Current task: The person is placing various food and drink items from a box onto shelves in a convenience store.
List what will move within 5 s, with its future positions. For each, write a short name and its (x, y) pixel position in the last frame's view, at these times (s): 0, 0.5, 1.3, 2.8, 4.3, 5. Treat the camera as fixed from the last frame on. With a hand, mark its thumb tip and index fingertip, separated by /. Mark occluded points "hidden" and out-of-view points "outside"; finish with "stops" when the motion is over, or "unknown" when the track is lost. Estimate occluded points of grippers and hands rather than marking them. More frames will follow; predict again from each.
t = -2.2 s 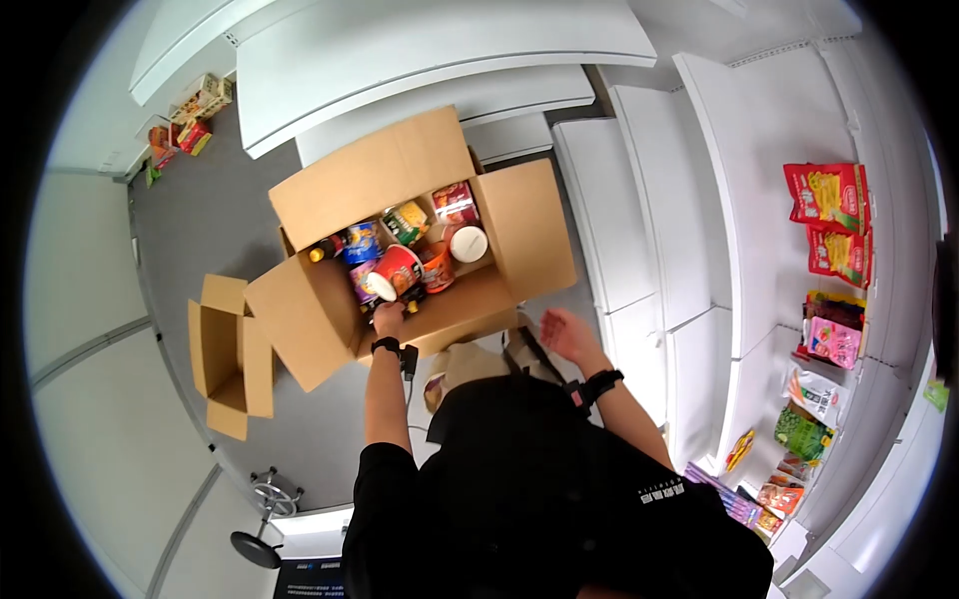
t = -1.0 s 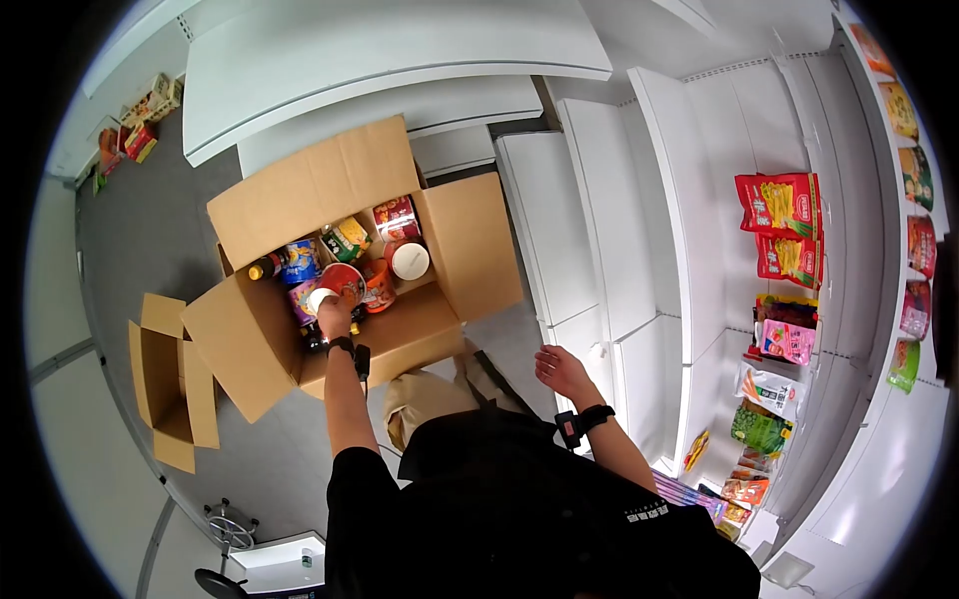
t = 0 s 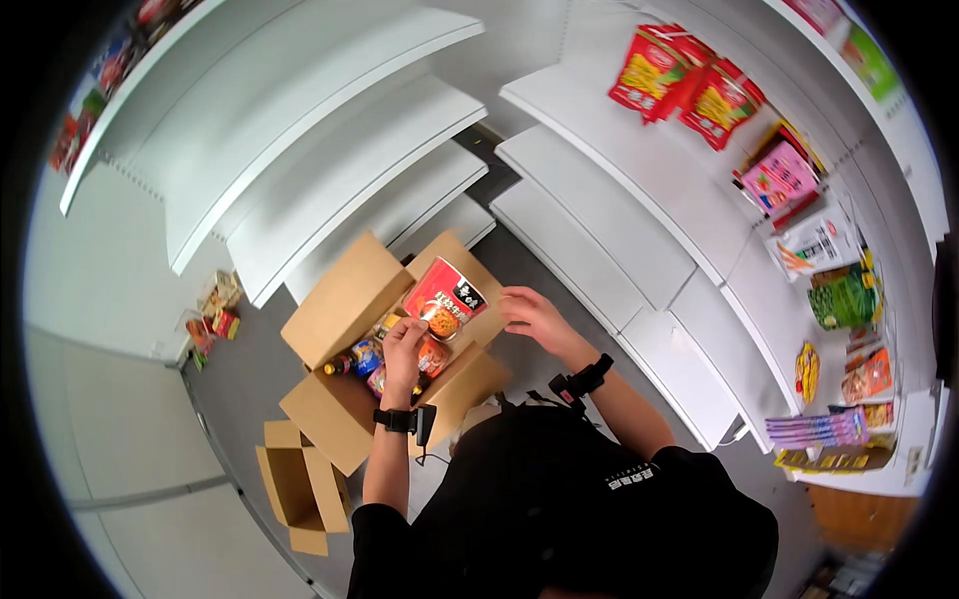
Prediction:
red instant noodle bowl: (444, 299) (603, 298) (694, 297) hidden hidden hidden
left hand: (422, 326)/(423, 326) (587, 328)/(588, 332) (677, 339)/(679, 336) (639, 337)/(639, 328) (599, 358)/(599, 351) (582, 365)/(583, 359)
right hand: (510, 302)/(502, 296) (662, 333)/(661, 303) (749, 342)/(757, 315) unknown

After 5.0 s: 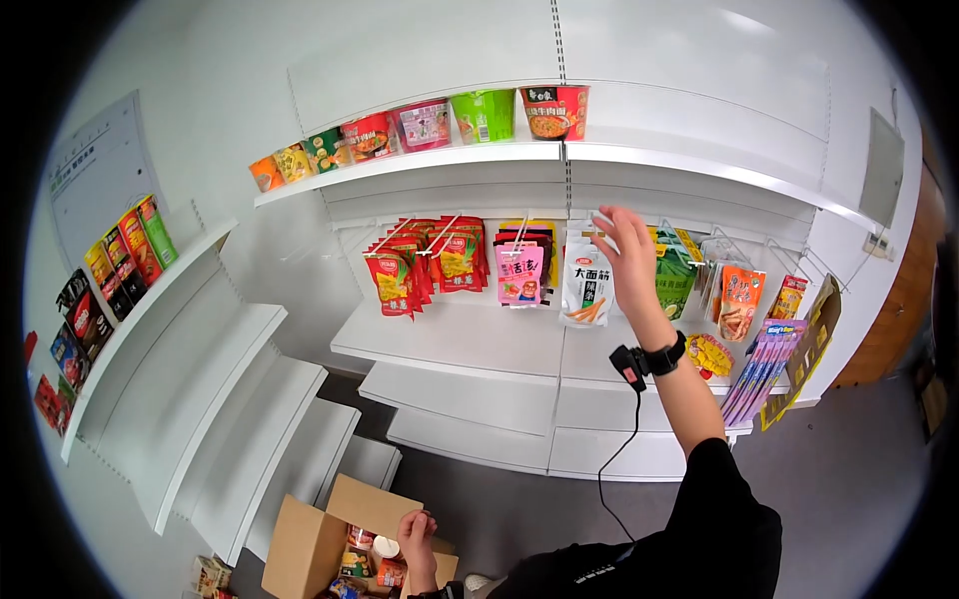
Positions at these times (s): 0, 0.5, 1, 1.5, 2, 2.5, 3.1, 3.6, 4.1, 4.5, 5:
cola bottle with yellow cap: outside outside outside outside outside outside outside outside outside (331, 571) (323, 533)
left hand: (420, 516)/(421, 513) (405, 549)/(406, 546) (384, 583)/(389, 584) outside outside outside (316, 596)/(314, 598) outside outside (321, 571)/(317, 571) (305, 534)/(302, 535)
right hand: (622, 216)/(610, 209) (564, 356)/(552, 359) (501, 458)/(496, 466) (448, 515)/(448, 520) (418, 550)/(419, 556) (431, 553)/(432, 558) (454, 548)/(455, 553) (459, 545)/(460, 549) (443, 522)/(441, 526) (417, 497)/(415, 504) (345, 509)/(343, 508)

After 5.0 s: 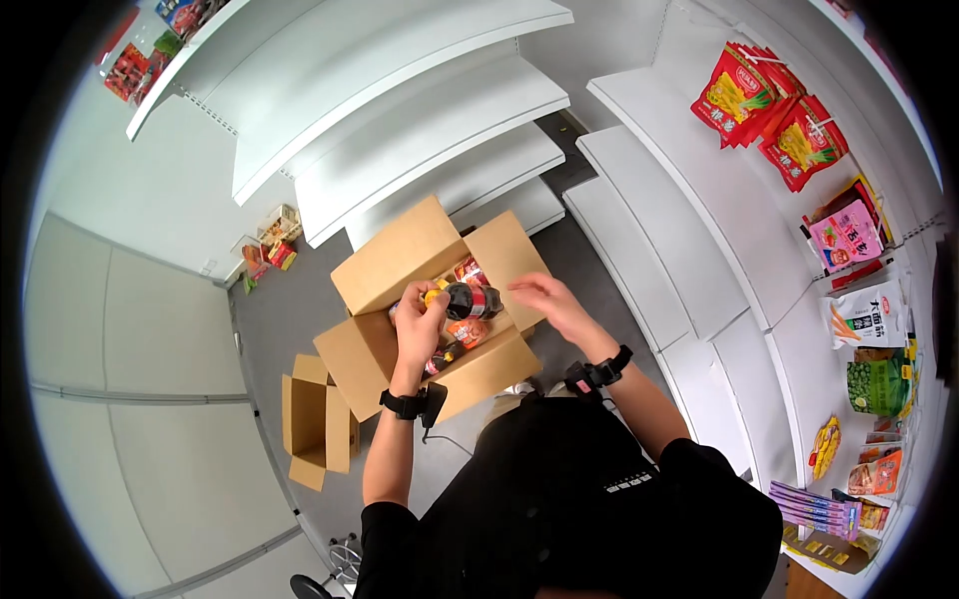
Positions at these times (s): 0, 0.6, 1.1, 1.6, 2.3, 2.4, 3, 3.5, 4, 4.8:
cola bottle with yellow cap: (465, 301) (427, 284) (417, 266) (428, 84) hidden hidden outside outside outside outside
left hand: (443, 294)/(437, 291) (415, 273)/(411, 271) (378, 279)/(375, 272) (370, 288)/(371, 286) (372, 297)/(372, 297) (372, 301)/(373, 301) (383, 321)/(381, 321) (387, 313)/(385, 315) (386, 325)/(387, 325) (387, 342)/(391, 345)
right hand: (519, 296)/(512, 286) (438, 309)/(439, 263) (420, 287)/(421, 249) (436, 106)/(447, 71) unknown

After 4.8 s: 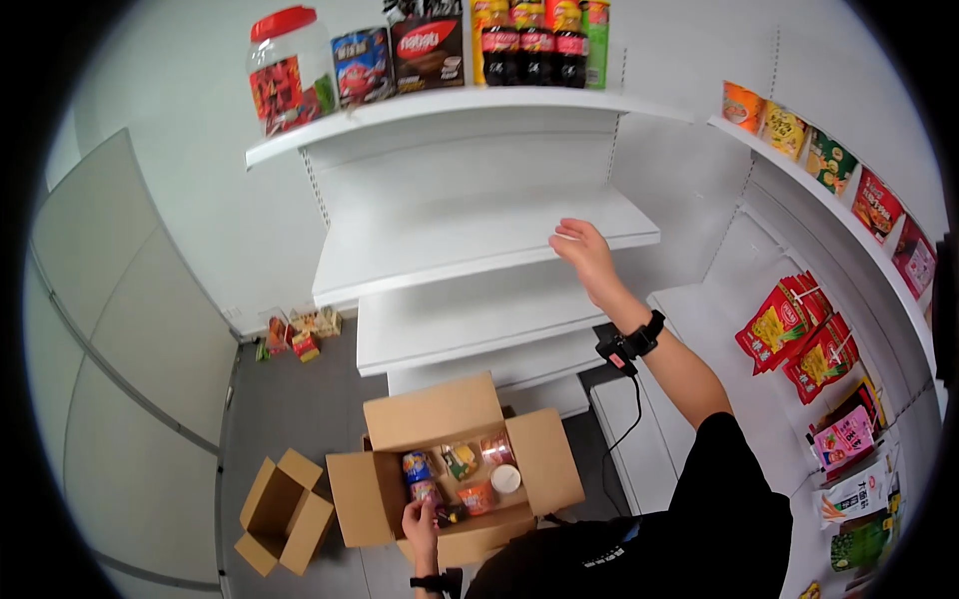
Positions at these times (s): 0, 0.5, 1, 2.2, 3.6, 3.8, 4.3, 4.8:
cola bottle with yellow cap: (448, 515) (448, 515) (448, 515) (435, 521) (436, 517) (452, 519) (474, 481) (482, 470)
left hand: (426, 501)/(428, 503) (436, 505)/(437, 508) (446, 525)/(443, 527) (451, 521)/(445, 513) (441, 529)/(427, 526) (451, 527)/(440, 524) (459, 486)/(454, 483) (466, 458)/(464, 460)
right hand: (555, 238)/(563, 222) (541, 410)/(538, 410) (546, 485)/(541, 490) (562, 514)/(555, 521) (534, 496)/(529, 503) (523, 490)/(517, 495) (481, 493)/(482, 462) (480, 485)/(483, 456)

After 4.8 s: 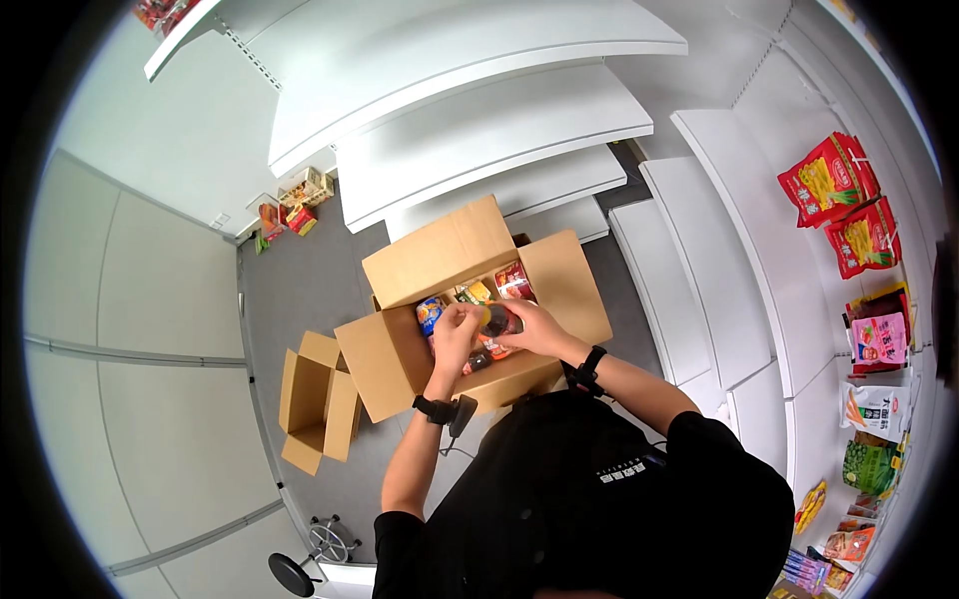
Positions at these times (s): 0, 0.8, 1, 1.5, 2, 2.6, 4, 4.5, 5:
cola bottle with yellow cap: (499, 320) (531, 249) (539, 231) (589, 129) outside hidden hidden hidden hidden
left hand: (478, 310)/(477, 312) (451, 316)/(453, 318) (449, 313)/(451, 313) (450, 313)/(450, 312) (451, 309)/(449, 309) (446, 307)/(446, 308) (477, 308)/(474, 310) (469, 331)/(468, 333) (460, 342)/(459, 344)
right hand: (499, 341)/(498, 304) (538, 251)/(539, 231) (549, 233)/(547, 210) (601, 132)/(596, 102) outside unknown

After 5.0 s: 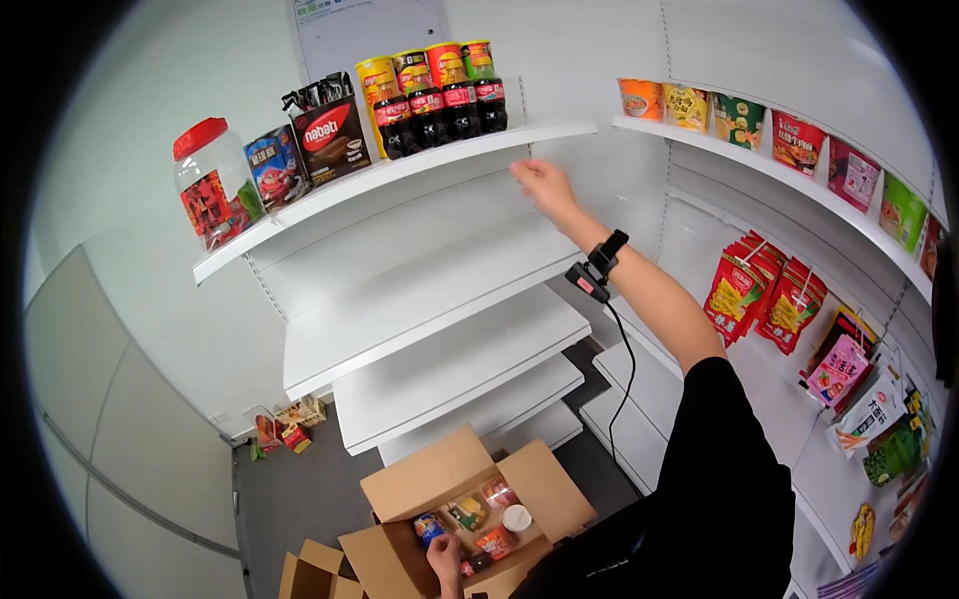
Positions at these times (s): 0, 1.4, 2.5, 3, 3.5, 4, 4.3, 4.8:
left hand: (454, 536)/(453, 538) (472, 578)/(472, 580) (460, 569)/(463, 572) (454, 563)/(454, 569) (463, 571)/(461, 574) (481, 565)/(472, 571) (482, 569)/(472, 573) (463, 557)/(457, 564)
right hand: (513, 167)/(517, 167) (549, 506)/(555, 521) (518, 528)/(532, 536) (517, 528)/(540, 536) (516, 528)/(539, 533) (517, 525)/(530, 533) (519, 528)/(533, 534) (509, 519)/(515, 518)

